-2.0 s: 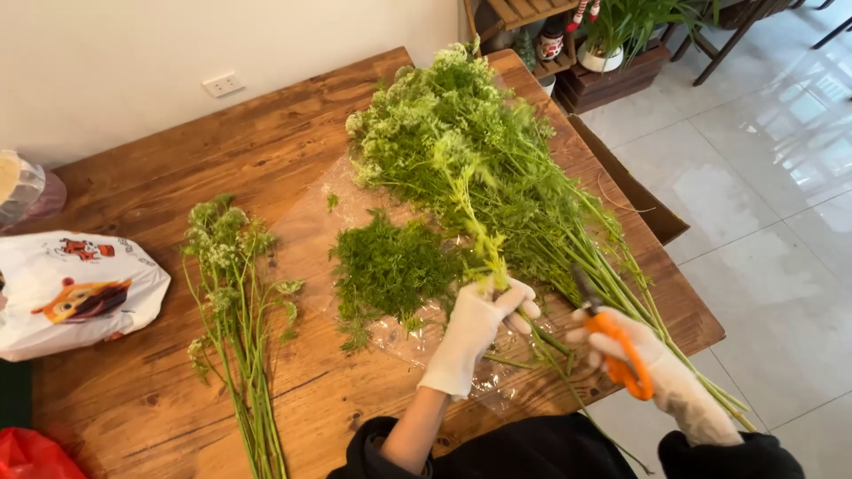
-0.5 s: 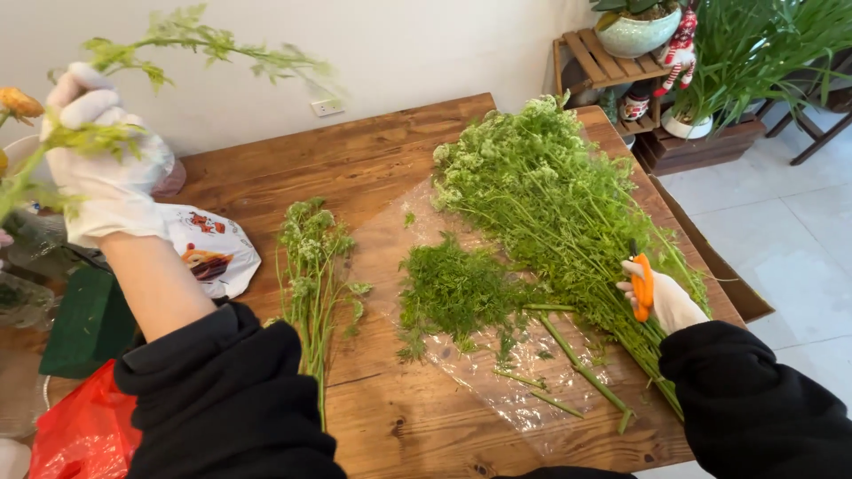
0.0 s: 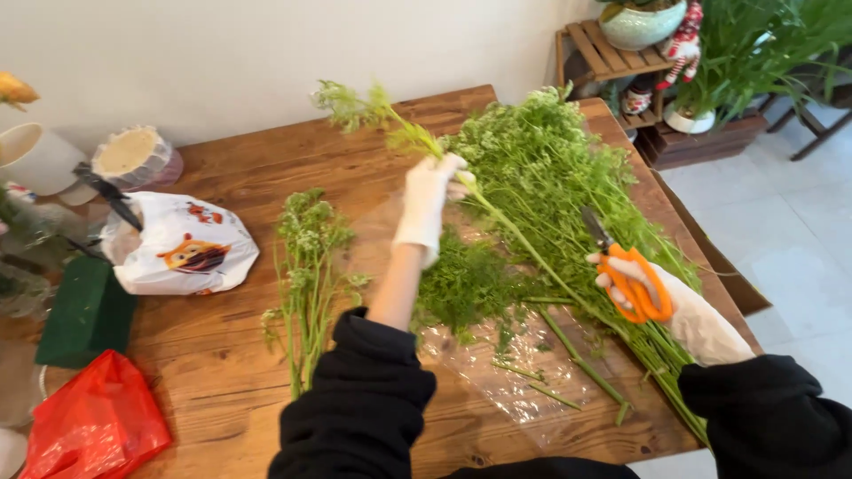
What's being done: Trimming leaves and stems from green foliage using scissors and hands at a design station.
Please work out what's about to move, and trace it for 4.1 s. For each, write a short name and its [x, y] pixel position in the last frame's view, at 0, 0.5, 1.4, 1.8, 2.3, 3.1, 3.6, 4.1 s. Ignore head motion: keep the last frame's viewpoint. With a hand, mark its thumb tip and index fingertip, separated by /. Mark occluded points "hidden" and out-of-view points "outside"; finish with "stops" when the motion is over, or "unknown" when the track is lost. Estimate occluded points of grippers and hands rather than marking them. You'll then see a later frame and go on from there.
orange-handled scissors: [627, 273] [576, 361] [586, 338] stops
long flowering green stem: [459, 180] [483, 216] [519, 193] [569, 156] [549, 140] [573, 161] [591, 142] [613, 136]
left hand: [464, 159]/[468, 166] [512, 229]/[518, 234] [560, 300]/[552, 315] [524, 274]/[520, 260] [540, 125]/[548, 122] [563, 202]/[560, 143] [581, 164]/[594, 171] [561, 222]/[553, 219]
right hand: [606, 257]/[593, 262] [577, 336]/[541, 359] [580, 254]/[580, 259] [565, 190]/[552, 184] [540, 213]/[532, 205] [559, 211]/[555, 205] [600, 150]/[589, 138] [603, 129]/[598, 135]

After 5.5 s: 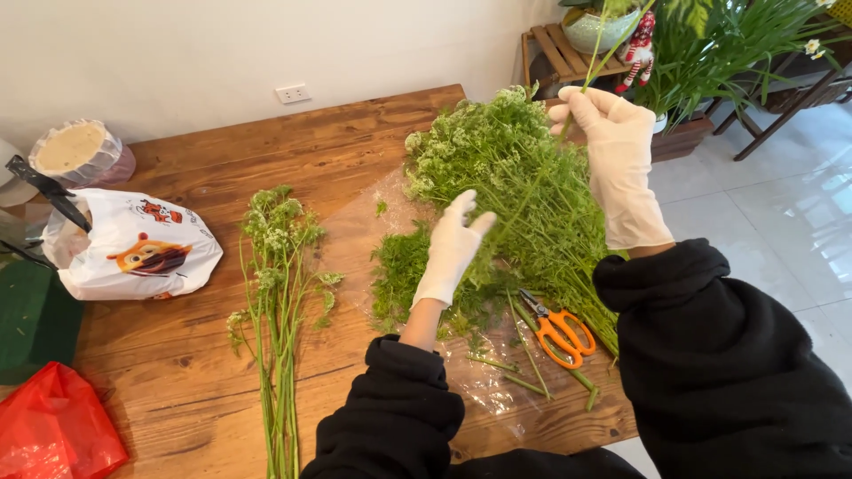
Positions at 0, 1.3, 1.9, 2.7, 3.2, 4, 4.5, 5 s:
long flowering green stem: [572, 117] [673, 105] [713, 102] [541, 239] [509, 276] [520, 290] [521, 294] [517, 297]
left hand: [494, 214]/[484, 196] [505, 252]/[492, 219] [411, 262]/[417, 262] [421, 215]/[432, 210] [491, 256]/[482, 254] [483, 259]/[489, 267] [493, 255]/[496, 263] [454, 239]/[458, 240]
right hand: [569, 90]/[559, 90] [704, 63]/[696, 61] [755, 57]/[742, 54] [548, 232]/[534, 236] [528, 306]/[518, 299] [549, 331]/[532, 341] [549, 333]/[532, 342] [536, 329]/[524, 329]

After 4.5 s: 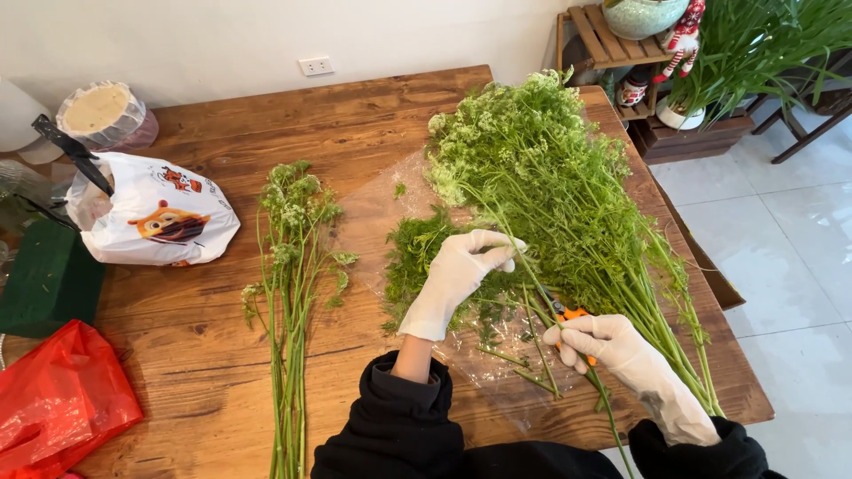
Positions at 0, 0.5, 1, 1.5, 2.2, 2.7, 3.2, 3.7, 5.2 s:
long flowering green stem: [539, 290] [535, 293] [536, 297] [530, 297] [556, 284] [549, 283] [566, 263] [527, 273] [524, 262]
left hand: [514, 249]/[516, 257] [474, 228]/[478, 229] [445, 210]/[440, 195] [497, 227]/[478, 219] [462, 207]/[459, 229] [476, 190]/[473, 214] [486, 265]/[484, 271] [502, 227]/[525, 240] [514, 237]/[498, 246]
right hand: [565, 332]/[546, 340] [552, 327]/[539, 326] [545, 330]/[544, 323] [547, 329]/[549, 355] [572, 321]/[557, 325] [572, 326]/[557, 334] [581, 283]/[562, 291] [538, 291]/[525, 302] [550, 270]/[532, 279]

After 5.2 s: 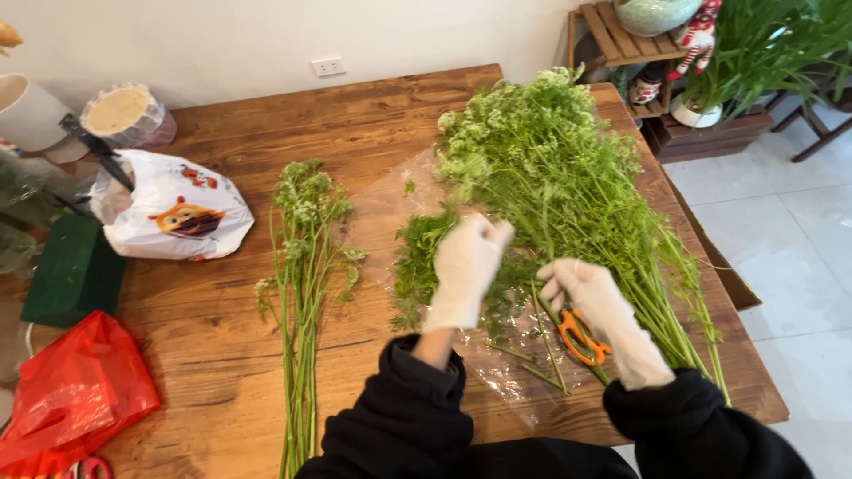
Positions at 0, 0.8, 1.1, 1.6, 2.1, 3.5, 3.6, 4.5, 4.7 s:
long flowering green stem: [532, 259] [302, 257] [285, 322] hidden hidden hidden hidden hidden hidden
branched leafy green stem: hidden hidden hidden [644, 278] [698, 275] [784, 237] outside [491, 124] [443, 118]
left hand: [523, 234]/[507, 243] [285, 338]/[298, 327] [280, 410]/[280, 420] [443, 287]/[440, 283] [511, 310]/[505, 303] [590, 314]/[592, 319] [595, 304]/[595, 311] [588, 224]/[591, 169] [541, 197]/[540, 143]
right hand: [559, 267]/[541, 277] [604, 250]/[597, 240] [632, 319]/[630, 307] [657, 328]/[666, 305] [744, 341]/[745, 345] [839, 386]/[843, 371] outside [579, 270]/[593, 233] [594, 267]/[596, 227]

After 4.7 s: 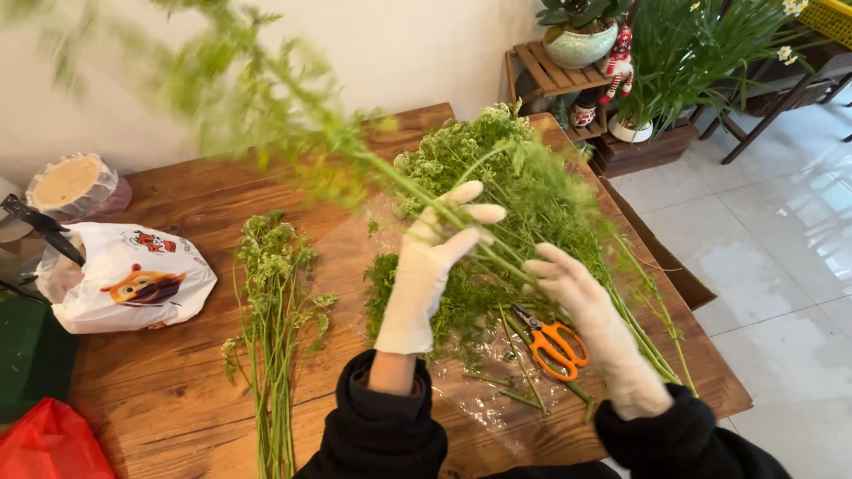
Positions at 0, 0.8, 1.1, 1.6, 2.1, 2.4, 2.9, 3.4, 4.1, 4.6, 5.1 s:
orange-handled scissors: [552, 343] [552, 343] [552, 343] [552, 343] [548, 341] [549, 342] [581, 365] [580, 396] [573, 370] [561, 391] [561, 391]
branched leafy green stem: [386, 170] [407, 182] [444, 186] [493, 207] [463, 250] [465, 249] [475, 248] [478, 248] [476, 251] [478, 260] [451, 301]
thin flowering sprig: hidden hidden hidden hidden hidden hidden hidden hidden hidden [514, 175] [458, 213]
left hand: [485, 232]/[478, 184] [496, 253]/[467, 211] [496, 256]/[478, 239] [511, 265]/[509, 259] [473, 288]/[472, 281] [483, 291]/[481, 285] [494, 284]/[494, 277] [497, 283]/[497, 277] [507, 300]/[507, 295] [520, 337]/[529, 314] [467, 185]/[469, 178]
right hand: [547, 290]/[544, 251] [537, 333]/[552, 287] [539, 341]/[541, 306] [562, 325]/[554, 302] [555, 365]/[547, 333] [562, 368]/[563, 328] [583, 388]/[574, 342] [585, 415]/[572, 371] [572, 370]/[566, 336] [516, 202]/[494, 192] [465, 244]/[446, 241]

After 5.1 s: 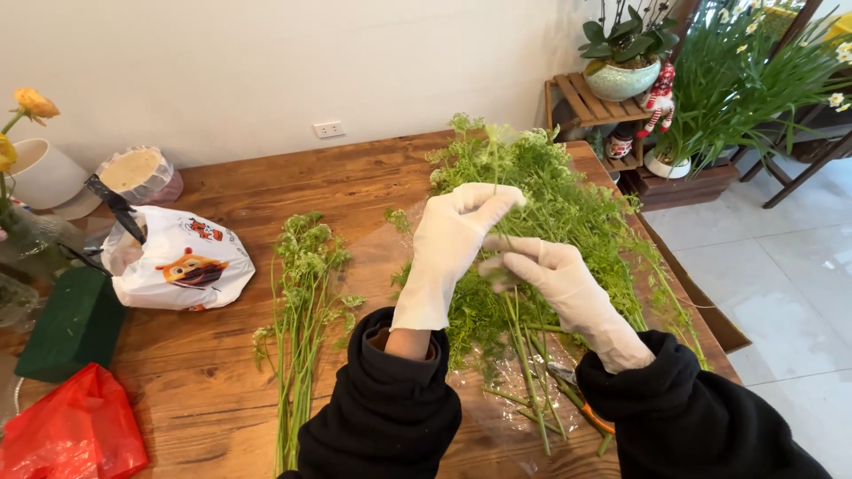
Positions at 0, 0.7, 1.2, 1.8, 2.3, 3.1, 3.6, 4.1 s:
orange-handled scissors: [586, 403] [586, 403] [586, 403] [615, 386] [597, 393] [507, 364] [547, 351] [553, 346]
thin flowering sprig: [501, 220] [501, 218] [481, 219] [418, 233] [408, 243] [396, 237] [391, 234] hidden
left hand: [515, 192]/[515, 188] [514, 182]/[520, 186] [490, 176]/[510, 195] [385, 176]/[405, 182] [374, 191]/[390, 196] [372, 199]/[387, 203] [365, 207]/[384, 208] [441, 266]/[400, 250]
right hand: [504, 250]/[485, 247] [498, 213]/[497, 247] [500, 226]/[467, 230] [576, 386]/[572, 365] [613, 409]/[599, 354] [506, 333]/[482, 362] [522, 361]/[544, 335] [529, 353]/[539, 329]

